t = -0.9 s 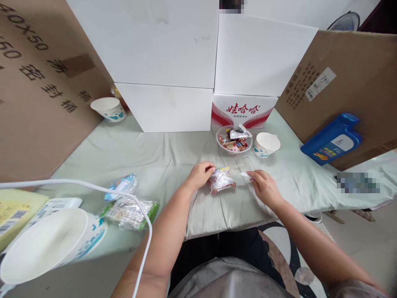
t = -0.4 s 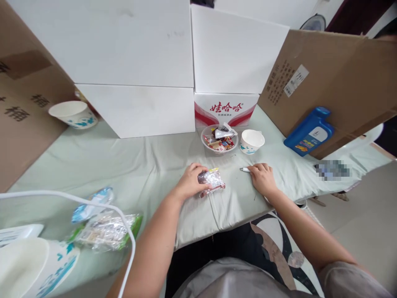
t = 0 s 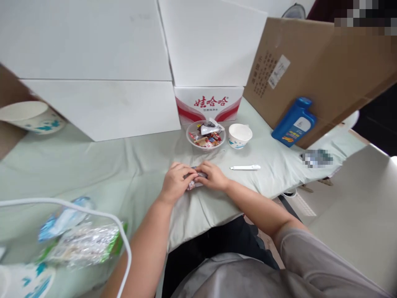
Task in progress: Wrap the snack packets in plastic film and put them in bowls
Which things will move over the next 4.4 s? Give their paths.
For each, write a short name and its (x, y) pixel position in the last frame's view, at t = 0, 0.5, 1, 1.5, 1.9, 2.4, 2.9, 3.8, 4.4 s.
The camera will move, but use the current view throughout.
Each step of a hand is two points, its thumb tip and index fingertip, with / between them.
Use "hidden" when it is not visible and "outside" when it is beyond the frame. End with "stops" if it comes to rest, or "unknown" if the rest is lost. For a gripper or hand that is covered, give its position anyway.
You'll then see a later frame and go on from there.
clear plastic film: (196, 180) (198, 177) (198, 172) (196, 173) (201, 168) (198, 166) (193, 169) (197, 183) (201, 185)
red-brown snack packet: (194, 184) (197, 181) (198, 175) (195, 178) (198, 172) (201, 168) (199, 177) (197, 184) (224, 179)
black and yellow snack packet: (197, 170) (195, 170) (194, 164) (197, 165) (196, 163) (196, 165) (195, 168) (196, 168) (209, 174)
left hand: (195, 173)/(196, 175) (195, 178)/(194, 179) (195, 177)/(198, 172) (191, 169)/(189, 169) (197, 177)/(196, 169) (166, 163)/(162, 170) (169, 169)/(167, 168) (194, 187)/(189, 165) (191, 196)/(191, 171)
right hand: (193, 180)/(191, 173) (198, 181)/(199, 174) (201, 178)/(200, 171) (207, 166)/(205, 165) (212, 158)/(214, 160) (226, 156)/(223, 153) (204, 179)/(204, 174) (202, 196)/(192, 184) (230, 184)/(214, 168)

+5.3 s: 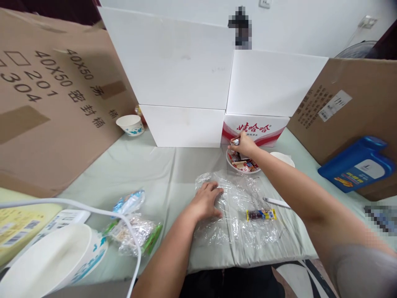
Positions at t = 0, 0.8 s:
clear plastic film: (236, 210) (233, 201)
red-brown snack packet: (236, 142) (235, 150)
right hand: (229, 149)/(236, 139) (242, 173)/(242, 173)

